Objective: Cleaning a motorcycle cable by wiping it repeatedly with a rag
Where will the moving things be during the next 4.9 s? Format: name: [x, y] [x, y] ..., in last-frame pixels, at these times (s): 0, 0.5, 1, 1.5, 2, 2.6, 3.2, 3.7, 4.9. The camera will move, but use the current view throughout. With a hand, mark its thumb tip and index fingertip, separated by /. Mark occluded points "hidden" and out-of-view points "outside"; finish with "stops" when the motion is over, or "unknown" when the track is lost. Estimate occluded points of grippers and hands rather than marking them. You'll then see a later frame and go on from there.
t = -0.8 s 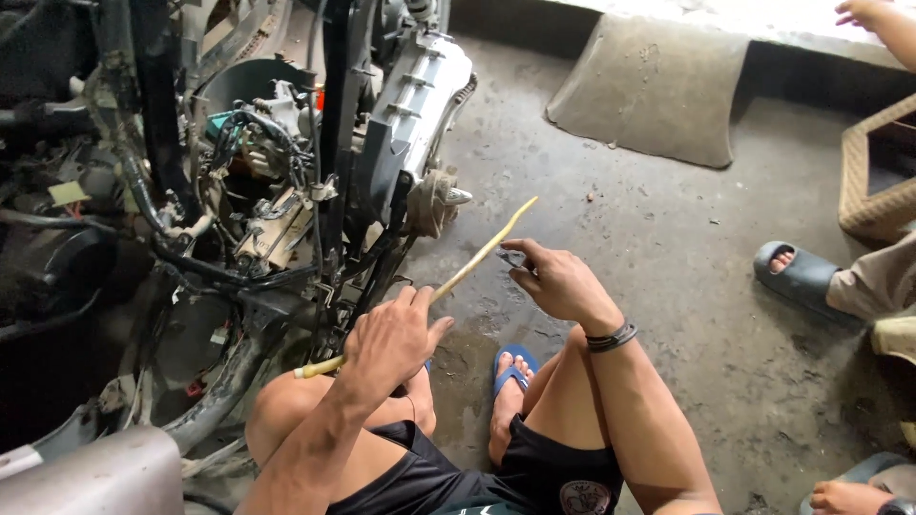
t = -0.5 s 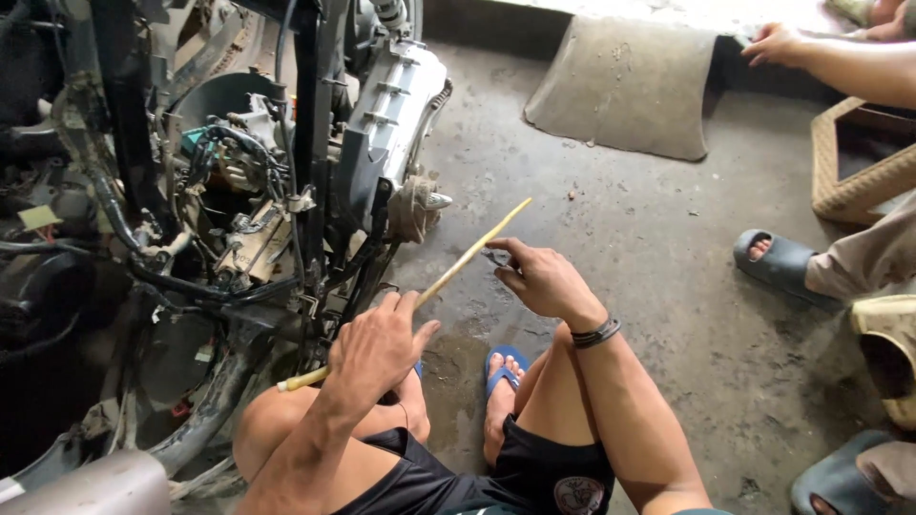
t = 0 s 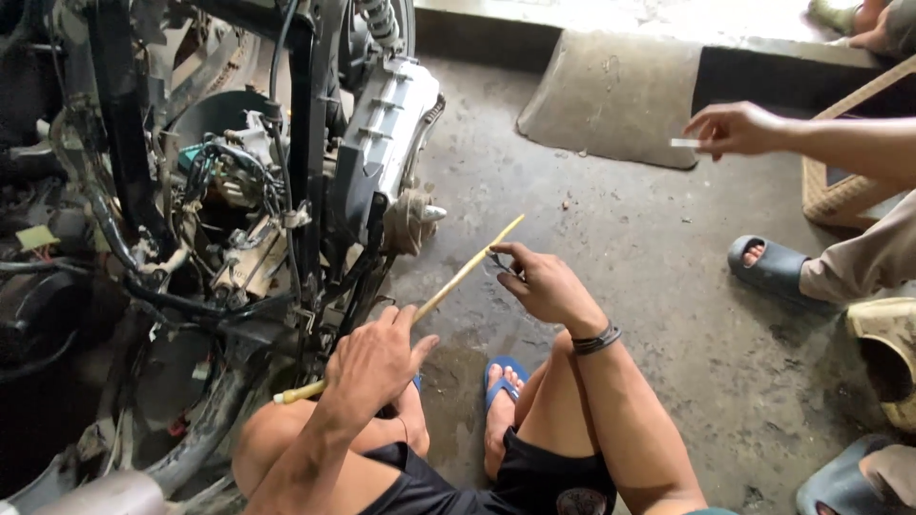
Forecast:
long yellowish cable: [417, 318] [406, 320] [403, 339] [404, 340] [394, 326] [440, 241] [444, 224] [474, 228] [472, 231]
dirty grey-brown rag: [408, 222] [408, 222] [408, 222] [408, 222] [418, 192] [479, 221] [439, 258] [475, 195] [468, 197]
small dark metal tool: [504, 263] [503, 247] [504, 214] hidden hidden hidden hidden hidden hidden
left hand: [435, 344]/[416, 315] [408, 333]/[405, 324] [400, 349]/[399, 350] [402, 346]/[400, 351] [399, 330]/[391, 335] [427, 284]/[423, 264] [416, 275]/[420, 252] [438, 285]/[431, 273] [462, 277]/[445, 264]
right hand: [501, 280]/[493, 251] [498, 255]/[489, 216] [504, 225]/[506, 221] [454, 196]/[454, 190] [451, 159]/[446, 154] [489, 189]/[497, 169] [443, 227]/[458, 215] [495, 162]/[495, 170] [498, 142]/[478, 153]

